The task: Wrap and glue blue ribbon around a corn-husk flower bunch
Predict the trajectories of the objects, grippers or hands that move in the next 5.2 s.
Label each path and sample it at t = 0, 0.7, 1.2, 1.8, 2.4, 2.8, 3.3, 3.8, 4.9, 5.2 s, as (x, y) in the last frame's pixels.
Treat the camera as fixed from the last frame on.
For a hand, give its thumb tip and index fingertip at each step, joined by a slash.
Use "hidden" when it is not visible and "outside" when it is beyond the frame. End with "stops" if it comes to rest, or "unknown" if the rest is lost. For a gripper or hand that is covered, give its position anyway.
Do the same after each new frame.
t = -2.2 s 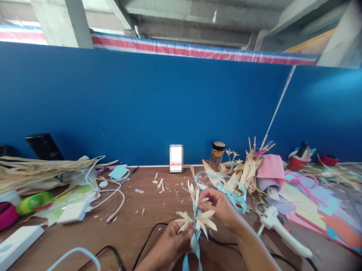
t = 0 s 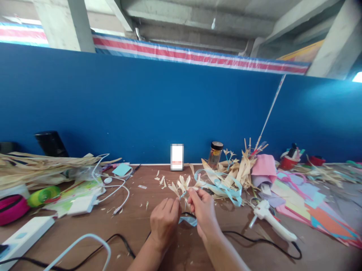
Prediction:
corn-husk flower bunch: (184, 190) (183, 192) (183, 192) (182, 191) (182, 191) (183, 192) (191, 196) stops
left hand: (179, 204)/(178, 208) (178, 204)/(179, 203) (179, 204)/(179, 208) (179, 204)/(178, 209) (177, 204)/(177, 208) (176, 203)/(179, 204) (182, 210)/(185, 208) stops
right hand: (189, 187)/(190, 196) (191, 195)/(196, 179) (193, 191)/(188, 187) (193, 190)/(188, 190) (191, 193)/(186, 186) (195, 176)/(193, 173) (199, 189)/(196, 190) (199, 192)/(196, 194) (198, 192)/(195, 192) (196, 194)/(198, 196)

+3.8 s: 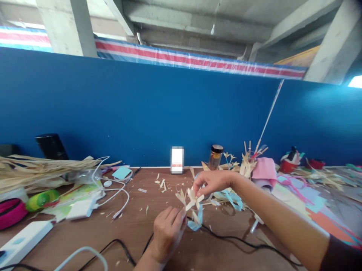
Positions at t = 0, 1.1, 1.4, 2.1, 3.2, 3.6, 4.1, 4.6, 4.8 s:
corn-husk flower bunch: (192, 200) (192, 201) (192, 202) (192, 201) (183, 195) (182, 195) (182, 196) (160, 176) (150, 176)
light blue ribbon: (196, 224) (197, 224) (197, 223) (197, 224) (196, 223) (196, 223) (196, 224) (190, 223) (189, 220)
left hand: (183, 215)/(186, 213) (184, 216)/(187, 213) (183, 216)/(187, 213) (183, 216)/(187, 212) (176, 209)/(180, 208) (177, 209)/(180, 208) (177, 209)/(180, 208) (160, 190)/(161, 190) (153, 187)/(152, 187)
right hand: (200, 196)/(197, 199) (199, 197)/(196, 196) (197, 198)/(199, 200) (193, 195)/(198, 197) (192, 189)/(191, 189) (190, 190)/(190, 191) (191, 188)/(190, 192) (197, 190)/(195, 178) (203, 190)/(201, 182)

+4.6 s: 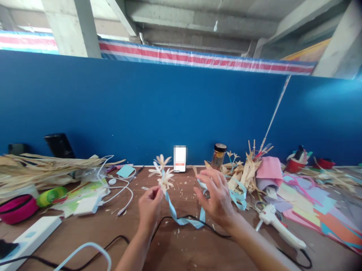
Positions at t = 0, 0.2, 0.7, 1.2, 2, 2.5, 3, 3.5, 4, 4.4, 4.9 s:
corn-husk flower bunch: (162, 175) (153, 175) (159, 178) (158, 178) (160, 178) (168, 179) (176, 183) (186, 192) (189, 192) (182, 190) (183, 188)
light blue ribbon: (192, 221) (192, 218) (190, 221) (186, 220) (184, 220) (185, 223) (183, 221) (193, 231) (195, 229) (195, 228) (196, 225)
left hand: (163, 189)/(163, 188) (155, 185)/(155, 186) (159, 192)/(159, 189) (159, 192)/(159, 190) (161, 190)/(160, 190) (169, 192)/(169, 194) (177, 197)/(177, 199) (188, 205)/(189, 206) (190, 206)/(192, 206) (184, 203)/(184, 206) (183, 199)/(185, 197)
right hand: (200, 188)/(197, 177) (205, 189)/(203, 181) (204, 201)/(201, 193) (198, 209)/(193, 201) (198, 208)/(194, 200) (197, 208)/(193, 203) (193, 214)/(190, 206) (191, 208)/(191, 212) (195, 205)/(197, 211) (193, 205)/(194, 211) (195, 203)/(196, 208)

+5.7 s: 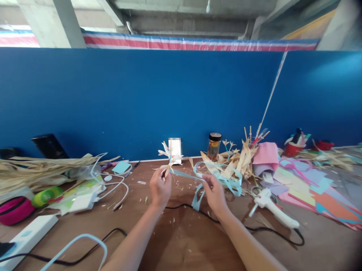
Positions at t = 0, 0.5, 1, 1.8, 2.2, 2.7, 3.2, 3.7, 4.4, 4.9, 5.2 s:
corn-husk flower bunch: (169, 158) (153, 154) (158, 153) (182, 172) (183, 173) stops
light blue ribbon: (195, 179) (170, 192) (172, 174) (188, 205) (190, 214) stops
left hand: (168, 171)/(171, 169) (154, 168)/(158, 168) (159, 170)/(162, 167) (183, 183)/(185, 180) (183, 184)/(186, 183) (184, 186)/(188, 182) (185, 187)/(189, 187) (188, 187)/(186, 183) (187, 187)/(186, 191) stops
right hand: (205, 181)/(202, 177) (176, 205)/(174, 202) (172, 188)/(168, 185) (185, 182)/(181, 184) (184, 184)/(183, 188) (186, 185)/(185, 188) (186, 184)/(185, 188) stops

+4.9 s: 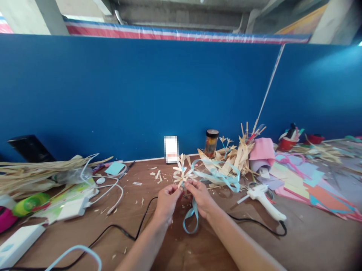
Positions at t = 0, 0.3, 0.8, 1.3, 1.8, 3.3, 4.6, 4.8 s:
corn-husk flower bunch: (183, 173) (183, 174) (186, 174) (185, 173) (185, 174) (182, 173) (167, 168) (159, 165)
light blue ribbon: (192, 215) (190, 215) (189, 216) (188, 216) (187, 216) (191, 214) (190, 181) (192, 178)
left hand: (184, 187)/(182, 191) (183, 186)/(183, 190) (184, 188)/(185, 192) (183, 189)/(184, 192) (183, 189)/(183, 194) (182, 188)/(183, 192) (170, 179)/(169, 184) (163, 178)/(163, 179)
right hand: (185, 183)/(185, 187) (185, 183)/(185, 188) (183, 185)/(185, 189) (184, 183)/(185, 187) (183, 184)/(186, 188) (183, 185)/(183, 188) (198, 182)/(198, 183) (204, 179)/(202, 177)

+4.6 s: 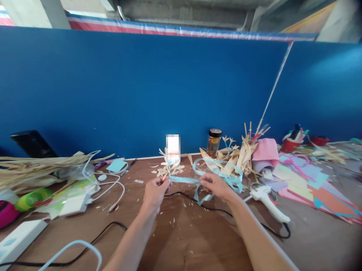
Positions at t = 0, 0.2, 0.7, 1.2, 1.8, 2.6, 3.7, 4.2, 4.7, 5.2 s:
corn-husk flower bunch: (169, 167) (161, 163) (162, 164) (167, 165) (168, 166) (171, 168) stops
light blue ribbon: (192, 181) (194, 177) (198, 171) (197, 180) (189, 180) stops
left hand: (172, 178)/(171, 182) (165, 176)/(165, 178) (167, 176)/(167, 180) (171, 178)/(170, 182) (173, 178)/(172, 182) (175, 180)/(174, 184) (178, 180)/(179, 182) stops
right hand: (201, 182)/(200, 182) (207, 179)/(204, 177) (212, 165)/(208, 165) (212, 173)/(209, 164) (197, 180)/(193, 175) (189, 186)/(190, 194) (188, 190)/(189, 196) stops

